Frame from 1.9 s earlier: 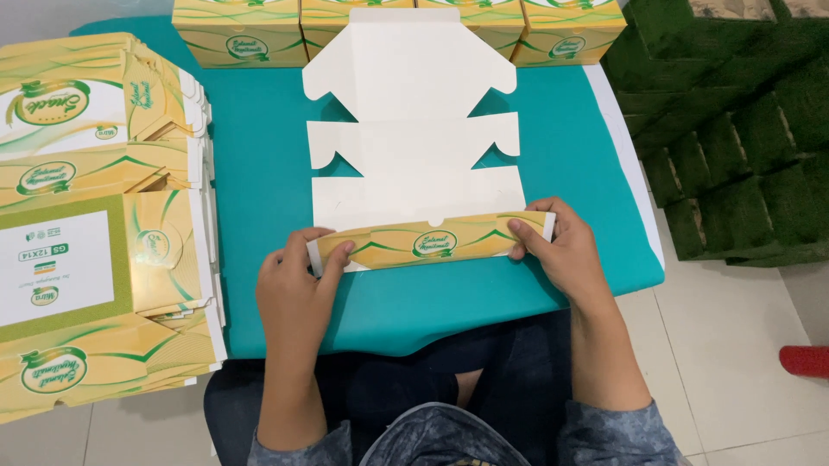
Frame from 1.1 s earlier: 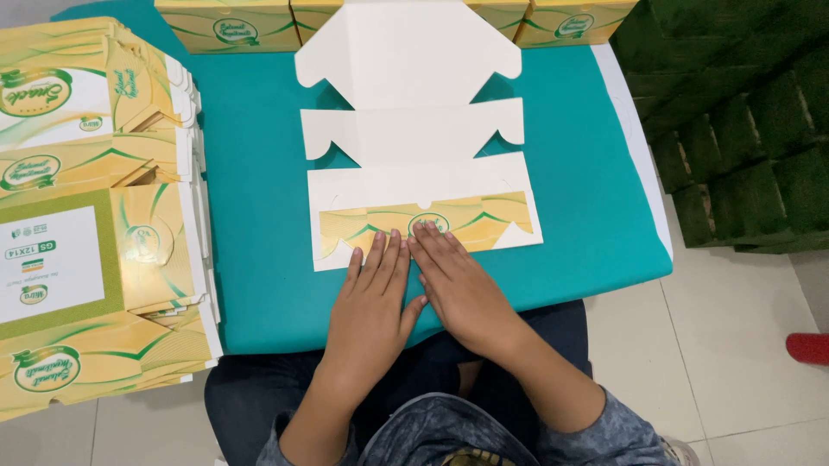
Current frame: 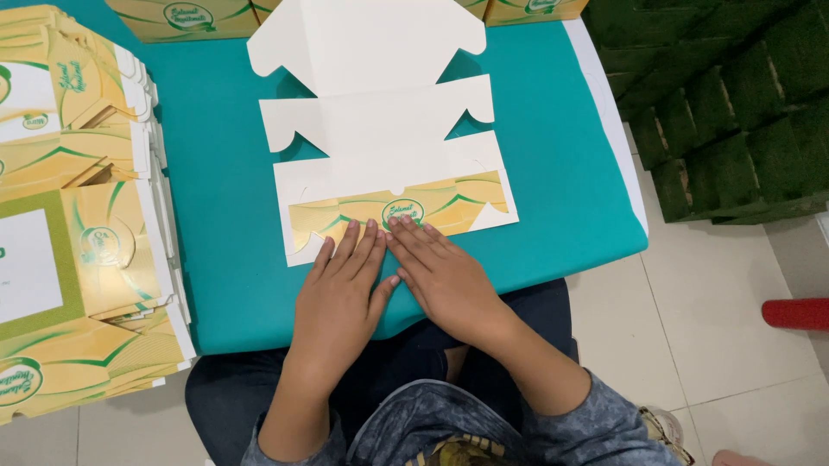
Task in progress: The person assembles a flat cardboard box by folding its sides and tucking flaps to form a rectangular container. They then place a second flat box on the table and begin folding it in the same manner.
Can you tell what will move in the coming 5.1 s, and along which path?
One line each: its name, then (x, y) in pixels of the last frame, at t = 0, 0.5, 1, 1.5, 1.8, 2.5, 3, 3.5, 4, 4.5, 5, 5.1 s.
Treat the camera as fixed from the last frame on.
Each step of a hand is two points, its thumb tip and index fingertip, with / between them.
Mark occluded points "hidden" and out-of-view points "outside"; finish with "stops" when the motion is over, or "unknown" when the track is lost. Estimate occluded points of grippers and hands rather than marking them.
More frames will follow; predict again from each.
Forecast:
yellow and white cardboard snack box blank: (382, 124) (384, 125) (401, 180) (419, 192) (399, 186) (402, 185) (402, 184) (404, 181) (406, 204) (402, 186) (398, 173) (392, 171)
left hand: (402, 279)/(386, 237) (378, 289)/(374, 251) (351, 331)/(269, 221) (342, 269)/(338, 239) (324, 220)/(239, 175) (433, 323)/(393, 240) (424, 319)/(395, 239) (334, 270)/(255, 214) (309, 275)/(263, 247) (317, 239)/(283, 266) (430, 303)/(391, 234) (433, 303)/(390, 234)
right hand: (397, 272)/(384, 236) (439, 232)/(430, 205) (470, 275)/(457, 273) (490, 243)/(496, 202) (399, 262)/(388, 210) (433, 275)/(435, 229) (413, 280)/(407, 238) (479, 245)/(517, 189) (520, 238)/(540, 196) (494, 213)/(516, 177) (491, 194)/(518, 158) (475, 211)/(490, 173)

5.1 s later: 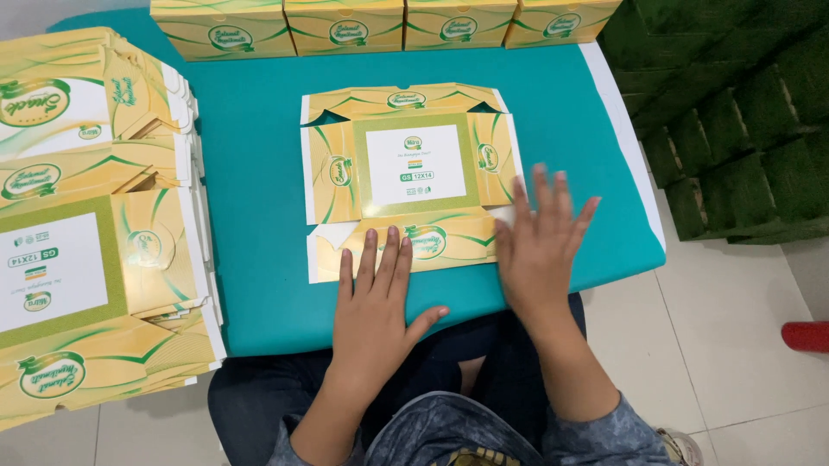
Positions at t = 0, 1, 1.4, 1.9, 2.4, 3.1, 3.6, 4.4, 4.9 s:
yellow and white cardboard snack box blank: (413, 181) (413, 181) (415, 177) (526, 103) (429, 179) (430, 176) (429, 173) (429, 170) (432, 162)
left hand: (450, 310)/(409, 241) (453, 323)/(431, 250) (450, 325)/(425, 246) (344, 278)/(298, 224) (298, 278)/(320, 246) (309, 231)/(281, 216) (309, 233)/(298, 226) (350, 262)/(351, 234) (386, 267)/(367, 226)
right hand: (493, 221)/(508, 185) (520, 184)/(514, 166) (498, 157)/(500, 141) (551, 186)/(526, 168) (413, 276)/(401, 246) (368, 267)/(352, 245) (357, 268)/(345, 251) (430, 273)/(421, 238) (431, 208)/(452, 162)

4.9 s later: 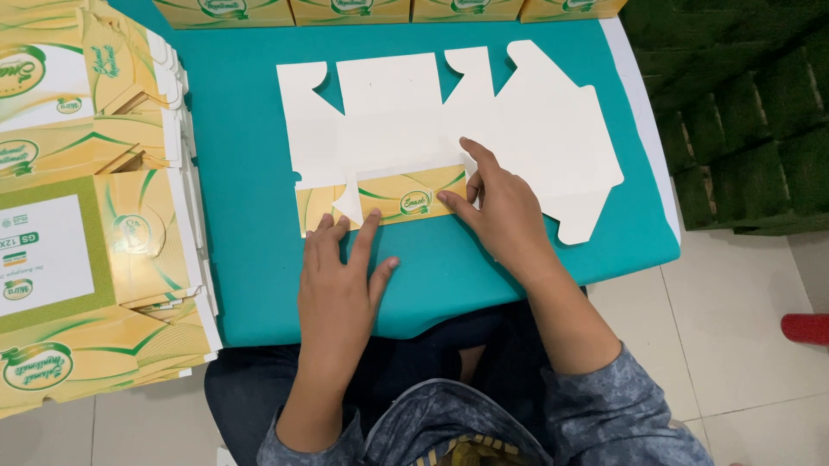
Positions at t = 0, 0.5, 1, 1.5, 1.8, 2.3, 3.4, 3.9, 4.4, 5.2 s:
yellow and white cardboard snack box blank: (443, 148) (446, 152) (449, 151) (447, 151) (450, 150) (428, 159) stops
left hand: (392, 258)/(373, 215) (403, 264)/(375, 226) (398, 262)/(375, 226) (406, 262)/(378, 223) (497, 272)/(474, 212) (475, 278)/(445, 226) (486, 266)/(456, 225) (502, 272)/(486, 223) (545, 281)/(496, 215) (548, 282)/(512, 213)
right hand: (440, 196)/(464, 147) (442, 206)/(445, 173) (437, 244)/(421, 224) (466, 241)/(449, 218) (485, 250)/(468, 219) (507, 274)/(497, 234) (490, 223)/(479, 223) (505, 238)/(489, 224) (556, 256)/(550, 213) (536, 226)/(525, 204)

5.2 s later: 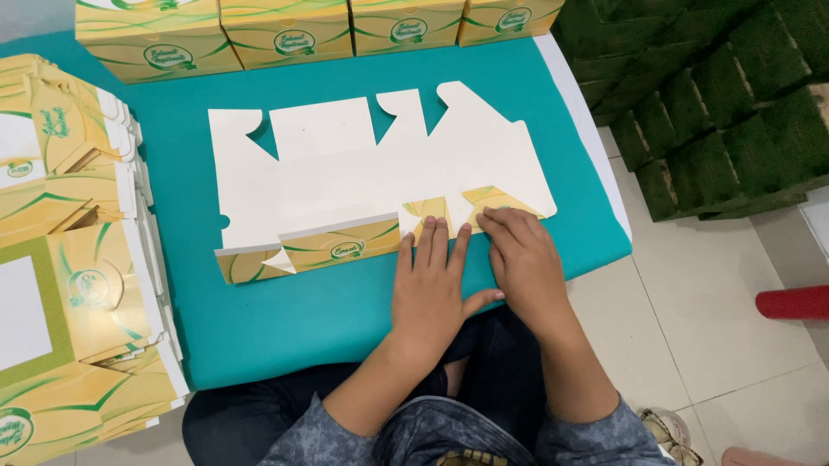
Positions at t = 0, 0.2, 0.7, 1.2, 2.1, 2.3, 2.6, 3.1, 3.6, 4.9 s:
yellow and white cardboard snack box blank: (381, 181) (380, 182) (385, 182) (418, 213) (410, 206) (412, 203) (412, 203) (445, 260) (408, 224) (418, 223)
left hand: (505, 291)/(466, 227) (507, 294)/(465, 228) (491, 330)/(460, 250) (408, 319)/(392, 299) (377, 353)/(390, 346) (379, 349)/(392, 346) (381, 351)/(391, 348) (280, 327)/(277, 295) (283, 294)/(256, 248) (290, 276)/(258, 241)
right hand: (491, 238)/(478, 217) (508, 254)/(485, 226) (573, 228)/(545, 208) (481, 355)/(478, 345) (421, 359)/(399, 333) (453, 340)/(435, 319) (463, 330)/(450, 311) (482, 367)/(473, 361) (356, 314)/(349, 300) (309, 322)/(300, 280)

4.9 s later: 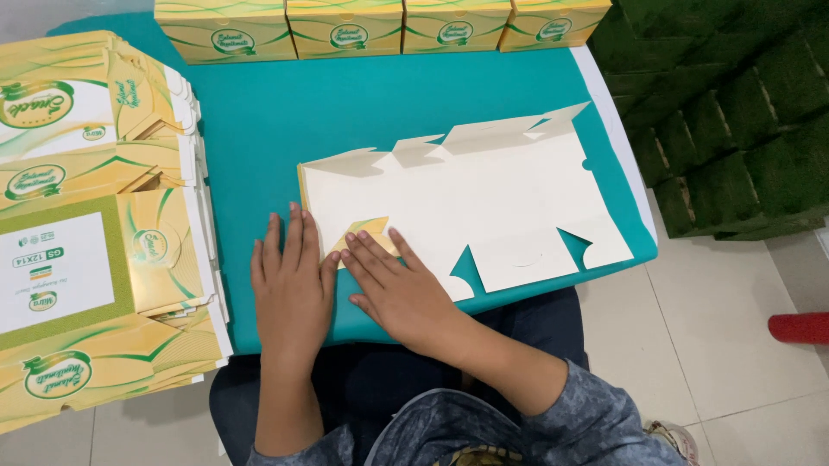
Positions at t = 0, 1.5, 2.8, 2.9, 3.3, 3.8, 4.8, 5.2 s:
yellow and white cardboard snack box blank: (460, 210) (463, 202) (465, 199) (466, 199) (467, 198) (465, 190) (478, 197) (477, 196)
left hand: (337, 251)/(309, 215) (414, 280)/(401, 240) (429, 275)/(418, 244) (428, 275)/(418, 244) (477, 262)/(478, 251) (472, 245)/(465, 232) (494, 246)/(485, 247) (492, 242)/(480, 248)
right hand: (352, 296)/(344, 257) (469, 286)/(453, 254) (459, 291)/(457, 250) (487, 299)/(483, 255) (508, 280)/(492, 254) (491, 209)/(505, 183) (514, 277)/(484, 258) (513, 279)/(485, 257)

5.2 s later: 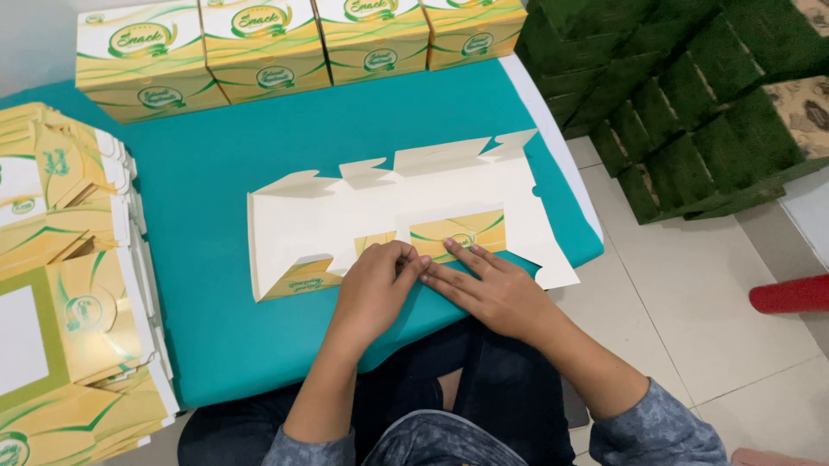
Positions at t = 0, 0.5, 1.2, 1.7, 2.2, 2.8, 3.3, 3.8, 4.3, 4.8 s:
yellow and white cardboard snack box blank: (407, 217) (412, 216) (395, 218) (375, 224) (360, 224) (365, 221) (362, 225) (363, 222) (363, 211) (338, 219)
left hand: (425, 261)/(418, 268) (416, 246)/(413, 269) (418, 259)/(403, 266) (436, 288)/(427, 288) (513, 290)/(484, 237) (507, 293)/(499, 253) (429, 242)/(417, 203) (453, 187)/(457, 160) (462, 120)/(440, 130) (420, 242)/(418, 230)
right hand: (453, 294)/(424, 276) (450, 294)/(435, 264) (462, 279)/(459, 248) (528, 261)/(518, 239) (498, 234)/(492, 212) (521, 243)/(531, 206) (513, 240)/(528, 214) (512, 240)/(530, 213) (519, 239)/(514, 222) (457, 240)/(458, 229)

